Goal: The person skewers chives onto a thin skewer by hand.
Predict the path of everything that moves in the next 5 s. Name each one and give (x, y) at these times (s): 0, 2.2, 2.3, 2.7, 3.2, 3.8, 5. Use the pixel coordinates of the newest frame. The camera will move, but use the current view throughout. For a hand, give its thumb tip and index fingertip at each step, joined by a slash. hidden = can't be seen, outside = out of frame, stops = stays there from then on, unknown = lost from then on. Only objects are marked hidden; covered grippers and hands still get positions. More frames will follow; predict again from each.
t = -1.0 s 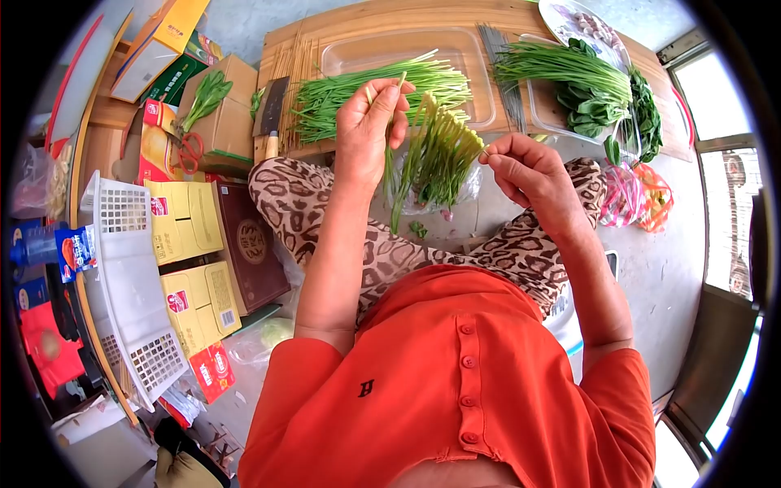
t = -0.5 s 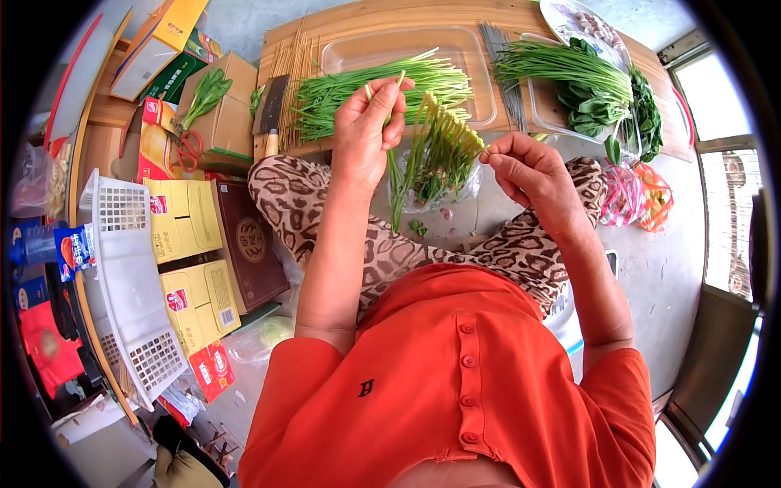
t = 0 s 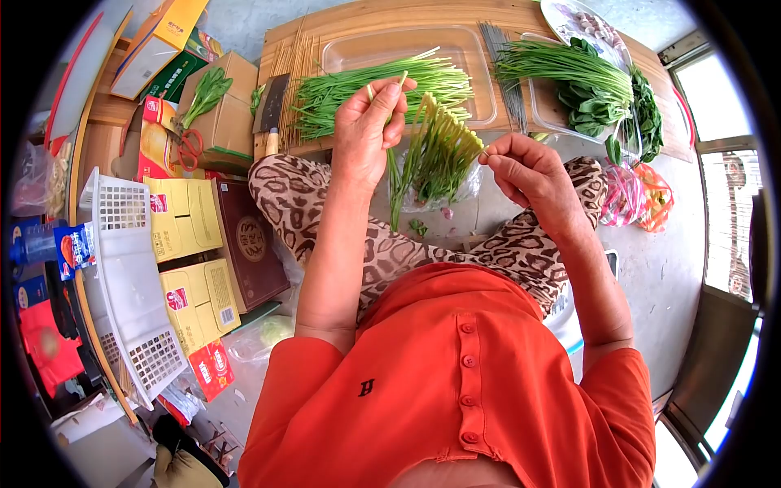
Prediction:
a few loose chive stalks: (390, 134) (386, 146) (386, 146) (382, 152) (382, 127) (387, 121) (392, 120)
left hand: (395, 86)/(409, 86) (394, 93)/(407, 94) (391, 93)/(406, 93) (396, 103)/(409, 104) (382, 94)/(394, 90) (366, 79)/(375, 78) (379, 83)/(389, 75)

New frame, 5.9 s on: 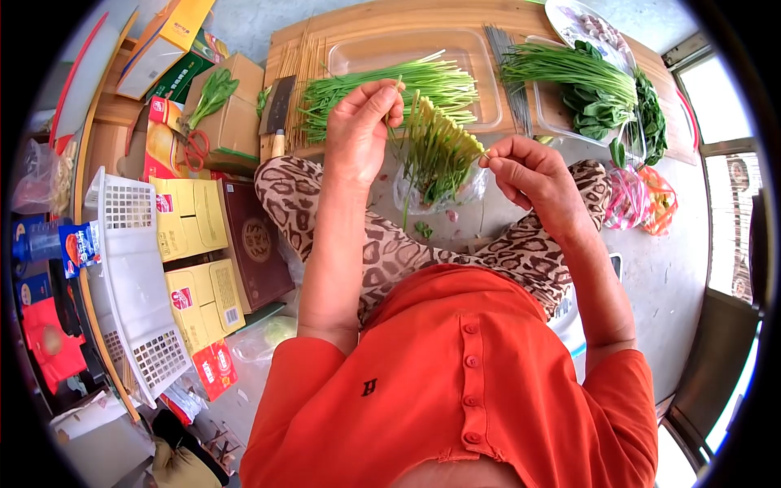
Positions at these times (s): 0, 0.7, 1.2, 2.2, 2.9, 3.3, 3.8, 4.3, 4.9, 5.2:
skewer threaded with chives: (438, 146) (437, 150) (438, 152) (462, 135) (469, 135) (471, 150) (470, 158) (470, 155) (466, 146) (487, 110)
a few loose chive stalks: (392, 132) (387, 143) (381, 143) hidden hidden hidden hidden hidden hidden hidden
left hand: (387, 92)/(395, 85) (387, 101)/(392, 91) (387, 101)/(390, 90) (443, 82)/(456, 66) (469, 76)/(468, 65) (477, 98)/(475, 90) (482, 119)/(477, 104) (474, 109)/(470, 98) (470, 98)/(469, 88) (487, 86)/(498, 74)

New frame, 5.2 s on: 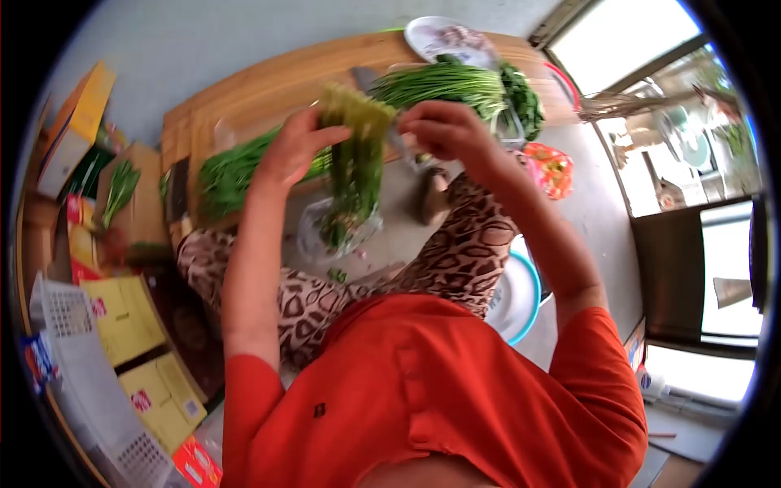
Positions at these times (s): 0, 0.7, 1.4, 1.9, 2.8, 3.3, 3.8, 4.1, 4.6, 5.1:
skewer threaded with chives: (356, 149) (378, 95) (446, 79) (435, 78) stops
thin metal skewer: hidden hidden hidden hidden (391, 159) (391, 179) (371, 186) (388, 169) (408, 144) (402, 138)
left hand: (346, 131)/(355, 116) (327, 131)/(329, 118) (329, 162)/(333, 158) (316, 167)/(324, 164) (316, 173)/(329, 184) (347, 183)/(354, 186) (380, 209)/(386, 207) (390, 209)/(395, 208) (298, 122)/(295, 106) (301, 123)/(297, 115)
right hand: (411, 124)/(403, 130) (440, 76)/(429, 83) (500, 91)/(496, 91) (479, 85)/(478, 83) (391, 165)/(391, 172) (393, 181)/(390, 187) (394, 231)/(388, 237) (395, 133)/(380, 139) (408, 113)/(392, 116) (398, 114)/(385, 119)

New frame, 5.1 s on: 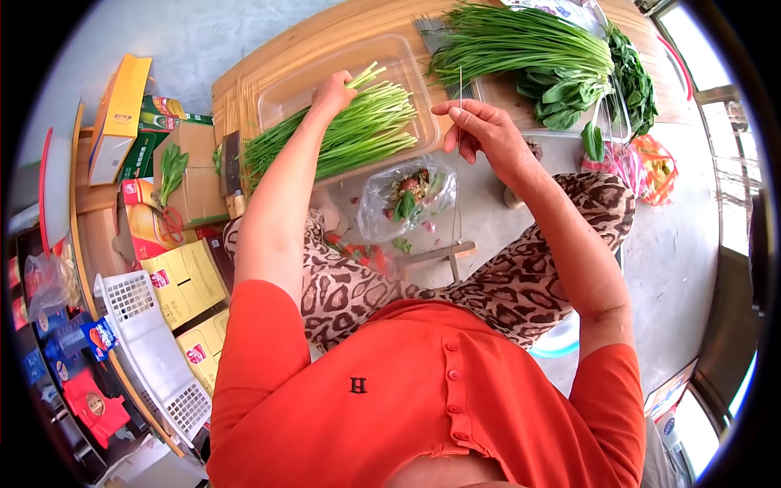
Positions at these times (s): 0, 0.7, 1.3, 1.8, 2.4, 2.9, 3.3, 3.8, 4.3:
thin metal skewer: (460, 144) (428, 174) (448, 179) (441, 194) (428, 204) stops
small bunch of chives: (330, 100) (321, 196) (363, 196) (384, 199) (356, 210) (361, 209) (361, 210) (356, 211) (362, 213)
left hand: (354, 92)/(350, 82) (322, 141)/(326, 134) (355, 155)/(362, 154) (399, 165)/(391, 158) (349, 162)/(354, 154) (359, 165)/(364, 159) (359, 167)/(365, 161) (363, 173)/(365, 166) (380, 179)/(381, 174)
right hand: (454, 110)/(438, 114) (422, 108)/(399, 116) (412, 143)/(417, 149) (419, 152)/(408, 161) (408, 190)/(385, 182) (407, 190)/(385, 177) (407, 190)/(386, 177) (407, 193)/(382, 182) (404, 190)/(391, 193)

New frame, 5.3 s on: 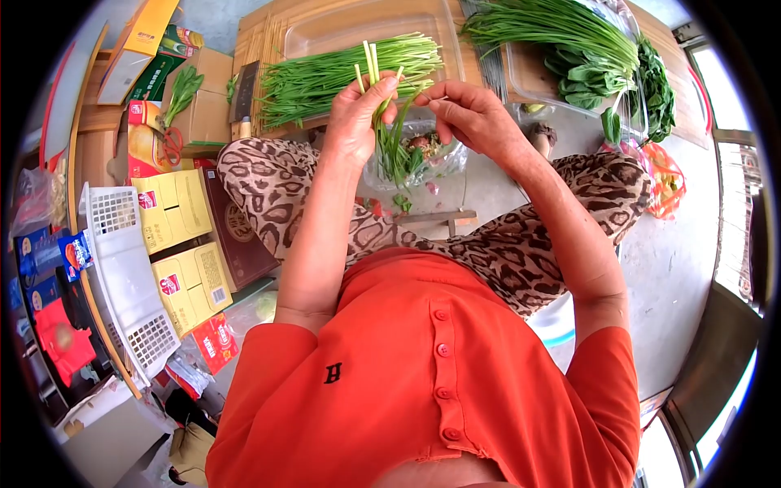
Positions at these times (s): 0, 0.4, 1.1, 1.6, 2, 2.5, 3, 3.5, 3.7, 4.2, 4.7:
small bunch of chives: (381, 122) (381, 122) (379, 120) (377, 118) (381, 120) (359, 113) (362, 119) (379, 123) stops
left hand: (392, 81)/(395, 80) (392, 81)/(399, 82) (391, 78)/(397, 79) (390, 81)/(398, 82) (399, 88)/(405, 91) (363, 70)/(381, 67) (360, 69)/(371, 63) (388, 77)/(390, 73) (387, 78)/(391, 74) (388, 81)/(393, 77) (386, 82)/(394, 80)
right hand: (434, 105)/(421, 107) (433, 105)/(421, 108) (434, 104)/(422, 108) (433, 104)/(420, 108) (431, 103)/(421, 111) (445, 88)/(433, 95) (444, 89)/(429, 95) (435, 100)/(427, 106) (434, 101)/(426, 107) stops

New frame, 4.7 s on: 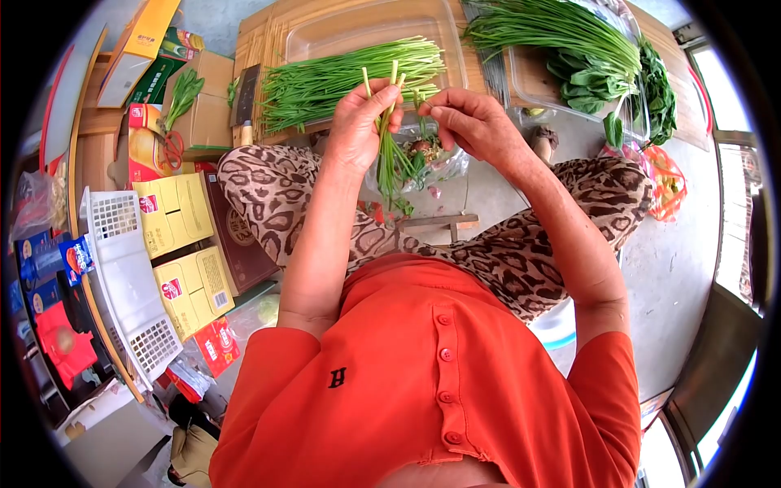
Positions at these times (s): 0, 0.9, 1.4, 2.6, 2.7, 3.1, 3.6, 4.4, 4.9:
left hand: (390, 89)/(398, 86) (407, 96)/(413, 94) (384, 84)/(393, 78) (398, 85)/(409, 83) (398, 86)/(409, 84) (398, 89)/(410, 86) (408, 97)/(414, 97) (388, 82)/(397, 72) (397, 85)/(404, 82)

